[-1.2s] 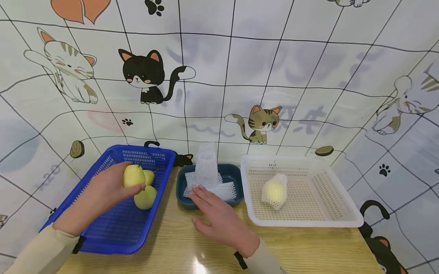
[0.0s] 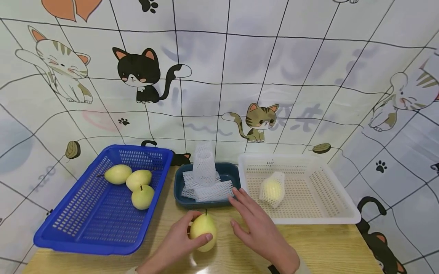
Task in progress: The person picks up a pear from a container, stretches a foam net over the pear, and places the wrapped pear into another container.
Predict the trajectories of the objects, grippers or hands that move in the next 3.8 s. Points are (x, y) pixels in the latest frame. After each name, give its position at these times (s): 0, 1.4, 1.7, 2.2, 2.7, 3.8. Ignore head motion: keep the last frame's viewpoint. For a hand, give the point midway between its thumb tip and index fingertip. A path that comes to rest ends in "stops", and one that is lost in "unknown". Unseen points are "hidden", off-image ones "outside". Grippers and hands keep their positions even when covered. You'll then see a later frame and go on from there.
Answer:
yellow-green pear: (204, 231) (217, 241) (217, 244) stops
left hand: (211, 224) (213, 230) (214, 231) (212, 229) (203, 197) (202, 169)
right hand: (233, 209) (222, 243) (223, 246) (225, 245) (228, 231) (235, 221)

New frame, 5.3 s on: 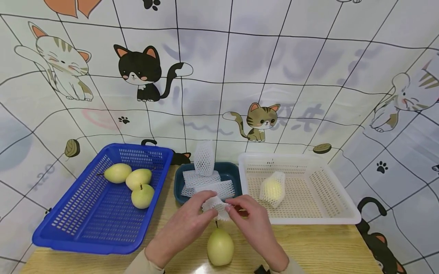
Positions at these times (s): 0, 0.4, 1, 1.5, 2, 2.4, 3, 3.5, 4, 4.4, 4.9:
white foam net sleeve: (216, 207) (219, 204) (221, 205) (223, 206) (224, 203) (224, 208) (221, 212) (217, 217) (216, 216) (216, 214) (218, 211)
left hand: (218, 214) (213, 205) (218, 213) (220, 208) (221, 208) (216, 207) (210, 203) (209, 200) (206, 197) (207, 200) (211, 215)
right hand: (228, 205) (232, 201) (232, 204) (231, 206) (227, 205) (238, 202) (238, 200) (238, 204) (234, 201) (232, 206) (231, 214)

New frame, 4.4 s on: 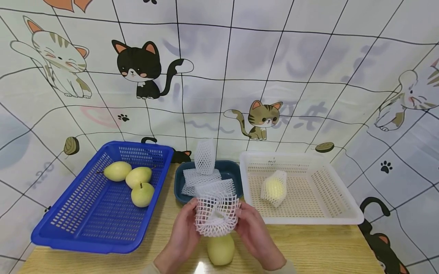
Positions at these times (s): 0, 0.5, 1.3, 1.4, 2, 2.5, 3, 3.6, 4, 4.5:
white foam net sleeve: (217, 214) (218, 211) (211, 216) (210, 216) (213, 216) (214, 216) (217, 223) (219, 231) stops
left hand: (207, 200) (212, 215) (203, 229) (202, 229) (205, 227) (205, 227) (207, 232) (209, 250) (212, 256) (216, 245)
right hand: (233, 206) (232, 214) (224, 222) (224, 222) (225, 223) (228, 222) (232, 232) (237, 246) (233, 250) (227, 244)

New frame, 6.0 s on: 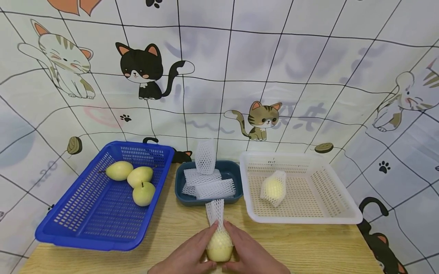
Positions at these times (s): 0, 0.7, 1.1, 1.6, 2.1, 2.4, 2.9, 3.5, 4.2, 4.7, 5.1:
yellow-green pear: (219, 245) (220, 241) (220, 234) (219, 232) (219, 232) (219, 232) (211, 233) (213, 232) (213, 231) (213, 227) (204, 223)
white foam net sleeve: (217, 226) (218, 225) (219, 221) (219, 222) (219, 226) (219, 227) (211, 228) (212, 227) (213, 227) (214, 224) (204, 220)
left hand: (220, 243) (220, 240) (219, 234) (218, 236) (215, 236) (213, 236) (212, 235) (213, 235) (214, 231) (210, 224) (196, 210)
right hand: (225, 244) (225, 239) (228, 234) (228, 236) (229, 242) (228, 243) (222, 239) (219, 231) (223, 231) (223, 230) (218, 231)

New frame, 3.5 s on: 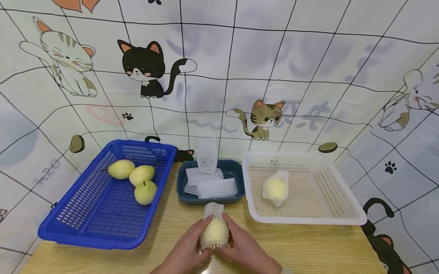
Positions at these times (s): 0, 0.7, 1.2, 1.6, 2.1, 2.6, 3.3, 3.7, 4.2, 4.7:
yellow-green pear: (215, 231) (215, 231) (215, 226) (205, 223) (208, 220) (208, 219) (218, 222) (226, 222) (237, 220) (277, 194)
white foam net sleeve: (214, 227) (215, 227) (216, 223) (205, 220) (209, 218) (208, 218) (218, 220) (227, 220) (237, 218) (277, 192)
left hand: (215, 234) (216, 231) (211, 223) (198, 209) (200, 210) (204, 209) (219, 213) (217, 211) (214, 205) (203, 201)
right hand: (221, 230) (225, 231) (225, 230) (219, 231) (223, 226) (224, 230) (236, 209) (236, 211) (244, 209) (283, 187)

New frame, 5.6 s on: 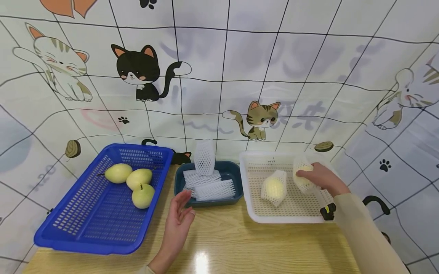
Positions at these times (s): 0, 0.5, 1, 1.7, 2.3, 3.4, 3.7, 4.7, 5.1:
yellow-green pear: (304, 176) (299, 188) stops
white foam net sleeve: (304, 174) (297, 185) stops
left hand: (192, 202) (191, 203) (193, 205) (193, 203) (169, 199) (123, 166) (126, 162) (152, 169) (152, 174)
right hand: (304, 175) (296, 183) (301, 173) (290, 168) (249, 196) (144, 246) stops

